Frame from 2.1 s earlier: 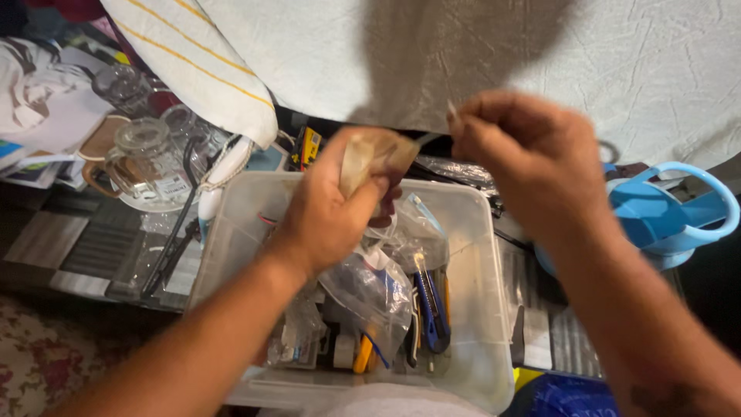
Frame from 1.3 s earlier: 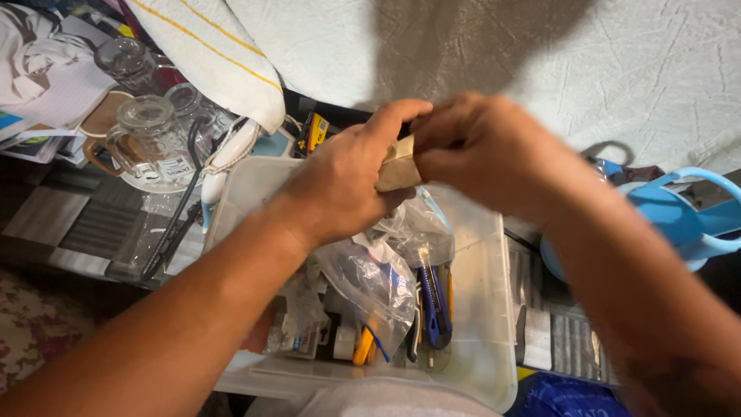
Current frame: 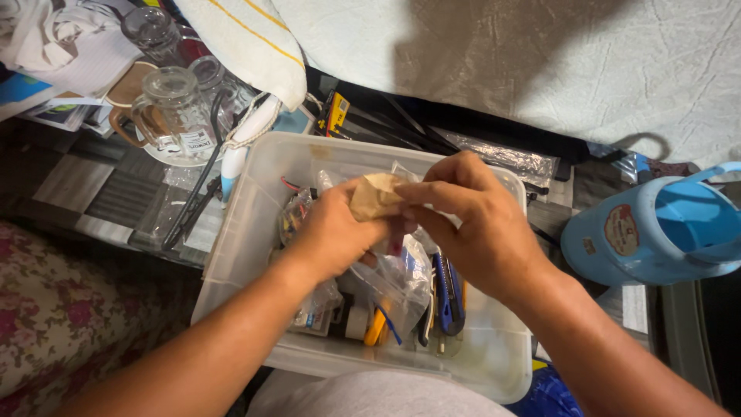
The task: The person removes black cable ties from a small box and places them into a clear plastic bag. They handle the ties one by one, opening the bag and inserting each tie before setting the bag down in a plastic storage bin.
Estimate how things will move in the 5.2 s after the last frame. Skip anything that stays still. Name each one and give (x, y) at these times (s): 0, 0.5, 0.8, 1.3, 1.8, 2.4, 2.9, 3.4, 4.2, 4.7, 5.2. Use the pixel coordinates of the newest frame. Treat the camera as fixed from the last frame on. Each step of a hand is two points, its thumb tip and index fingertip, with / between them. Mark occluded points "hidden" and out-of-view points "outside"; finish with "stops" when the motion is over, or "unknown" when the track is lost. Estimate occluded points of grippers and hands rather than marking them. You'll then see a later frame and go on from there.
crumpled brown paper packet: (376, 196) (384, 204) (386, 207) (400, 208) (394, 207) (381, 180) (391, 183) (380, 184) (334, 106) (337, 99) (277, 166)
left hand: (399, 223)/(405, 199) (420, 237)/(399, 211) (414, 221)/(395, 190) (419, 226)/(409, 191) (417, 242)/(408, 218) (397, 208)/(399, 184) (403, 213)/(394, 182) (408, 214)/(392, 185) (349, 110)/(341, 105) (317, 93)/(304, 98) (275, 171)/(256, 146)
right hand: (412, 218)/(404, 196) (414, 209)/(406, 195) (394, 245)/(380, 212) (381, 240)/(383, 244) (409, 222)/(401, 227) (400, 201)/(405, 203) (382, 216)/(378, 213) (413, 194)/(394, 184) (480, 190)/(479, 168) (498, 193)/(474, 171) (497, 194)/(476, 177)

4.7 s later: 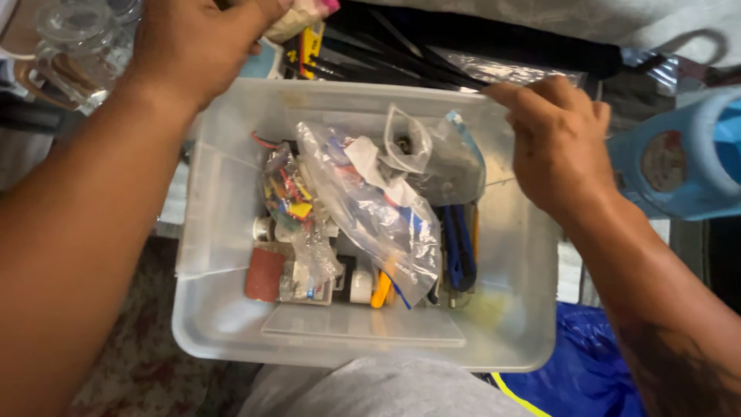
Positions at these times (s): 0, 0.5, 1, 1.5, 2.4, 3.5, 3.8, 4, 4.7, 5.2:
crumpled brown paper packet: (301, 14) (245, 118) (235, 115) (242, 116) hidden (284, 141) stops
clear cable tie bag with yellow label: (463, 66) (463, 66) (463, 66) (463, 66) (463, 66) (463, 67) (463, 70) (461, 63) outside outside
left hand: (275, 8)/(260, 18) (241, 126)/(209, 95) (256, 156)/(246, 133) (251, 162)/(258, 163) (265, 138)/(260, 136) (444, 65)/(441, 50) (430, 70)/(431, 41) (430, 67)/(430, 53) outside outside
right hand: (522, 122)/(491, 96) (520, 124)/(494, 104) (514, 123)/(491, 100) (514, 121)/(491, 99) (484, 136)/(495, 84) (509, 123)/(512, 80) (504, 122)/(512, 77) (497, 125)/(510, 76) (493, 123)/(511, 69) (481, 122)/(498, 79)

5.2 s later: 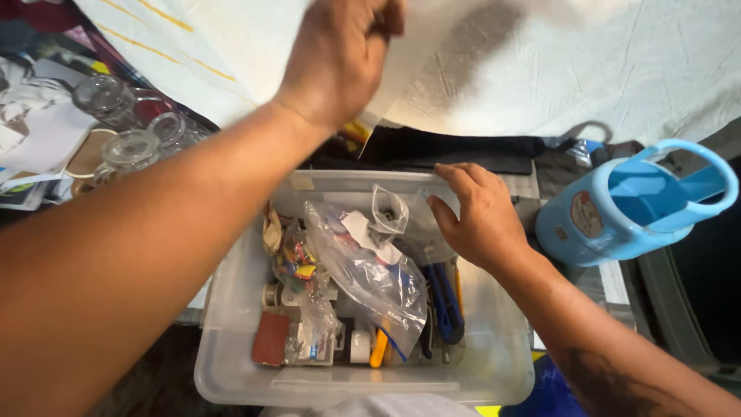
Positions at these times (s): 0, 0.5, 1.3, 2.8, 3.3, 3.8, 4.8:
clear cable tie bag with yellow label: (411, 52) (407, 43) (438, 149) (375, 177) (337, 176) (347, 191) (345, 189)
left hand: (376, 28)/(395, 26) outside (390, 228)/(352, 165) (395, 226)/(347, 96) (350, 229)/(345, 128) (360, 220)/(339, 152) (356, 221)/(348, 171)
right hand: (433, 201)/(440, 168) (435, 182)/(448, 147) (547, 49)/(531, 72) (412, 199)/(418, 185) (384, 209)/(383, 196) (399, 192)/(394, 194) (500, 153)/(501, 151)

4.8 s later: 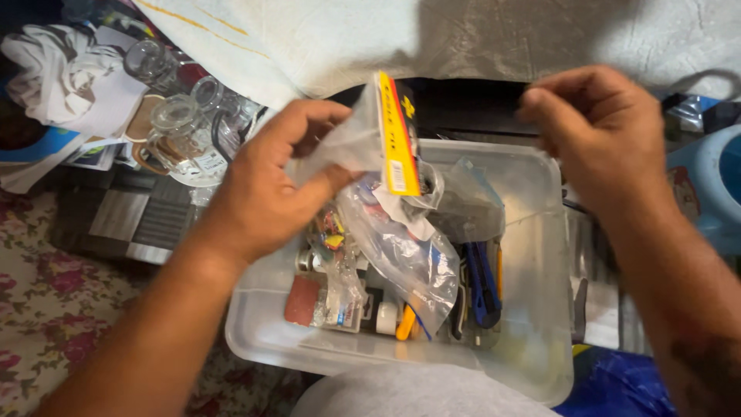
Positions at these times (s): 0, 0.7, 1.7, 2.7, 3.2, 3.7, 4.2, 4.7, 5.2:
clear cable tie bag with yellow label: (353, 141) (324, 126) (253, 118) (253, 72) (292, 226) (229, 256) stops
long black cable tie: hidden hidden (480, 15) (384, 92) outside outside (239, 49) (352, 77) (240, 95)
left hand: (361, 172)/(354, 121) (322, 151)/(321, 98) (266, 99)/(265, 39) outside (447, 260)/(450, 170) (395, 37)/(428, 90) outside (59, 78)/(75, 84) (337, 130)/(348, 156)
right hand: (534, 105)/(536, 104) (552, 165)/(553, 170) (587, 99)/(579, 88) (452, 152)/(432, 111) (621, 36)/(590, 41) (439, 96)/(423, 107) (408, 137)/(417, 158) (507, 174)/(502, 182) (379, 153)/(385, 161)

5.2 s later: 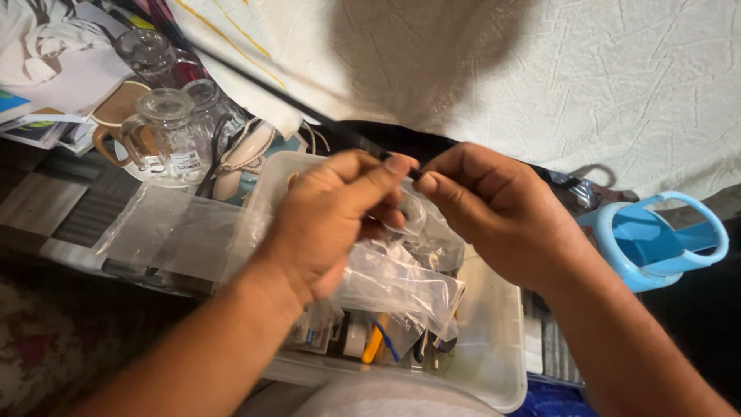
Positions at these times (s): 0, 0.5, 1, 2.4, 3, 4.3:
clear cable tie bag with yellow label: (249, 249) (249, 249) (249, 249) (264, 296) (284, 123) (217, 127)
long black cable tie: (313, 114) (300, 134) (290, 134) (399, 137) (436, 88) (385, 139)
left hand: (399, 161)/(394, 184) (278, 112)/(292, 127) (306, 132)/(297, 150) (371, 339)/(405, 288) (242, 176)/(274, 89) (208, 181)/(209, 92)
right hand: (425, 186)/(422, 193) (442, 215)/(442, 216) (410, 220)/(415, 230) (459, 219)/(441, 211) (511, 163)/(501, 147) (495, 164)/(484, 139)

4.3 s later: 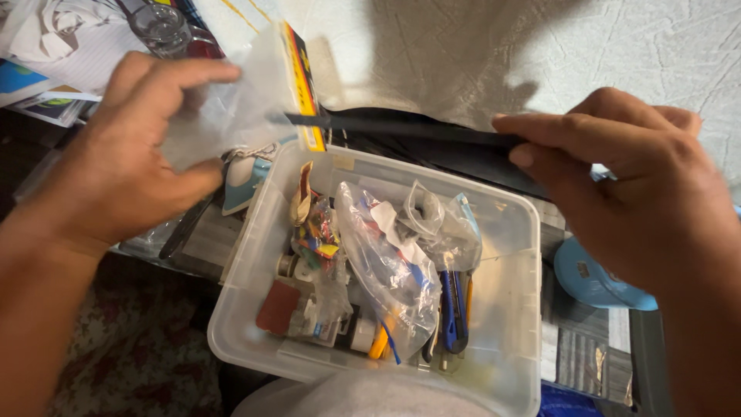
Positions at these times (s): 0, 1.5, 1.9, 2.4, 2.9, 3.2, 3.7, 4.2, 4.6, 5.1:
clear cable tie bag with yellow label: (237, 110) (255, 165) (264, 189) (293, 202) (299, 213) (299, 213) (302, 209) (305, 211) stops
long black cable tie: (405, 129) (466, 89) (463, 85) (382, 157) (321, 221) (315, 223) (306, 223) (303, 225) (304, 229) (312, 232)
left hand: (229, 165)/(233, 77) (277, 150)/(265, 136) (299, 159)/(303, 140) (333, 176)/(338, 164) (347, 180)/(346, 169) (350, 176)/(346, 166) (355, 173)/(352, 159) (357, 177)/(353, 161) (367, 184)/(365, 171) (362, 178)/(361, 163)
right hand: (520, 159)/(509, 132) (633, 71)/(641, 58) (621, 50)/(667, 9) (497, 101)/(553, 68) (423, 173)/(445, 159) (426, 176)/(424, 174) (406, 198)/(404, 192) (403, 213)/(394, 190) (400, 225)/(388, 203) (425, 214)/(412, 200)

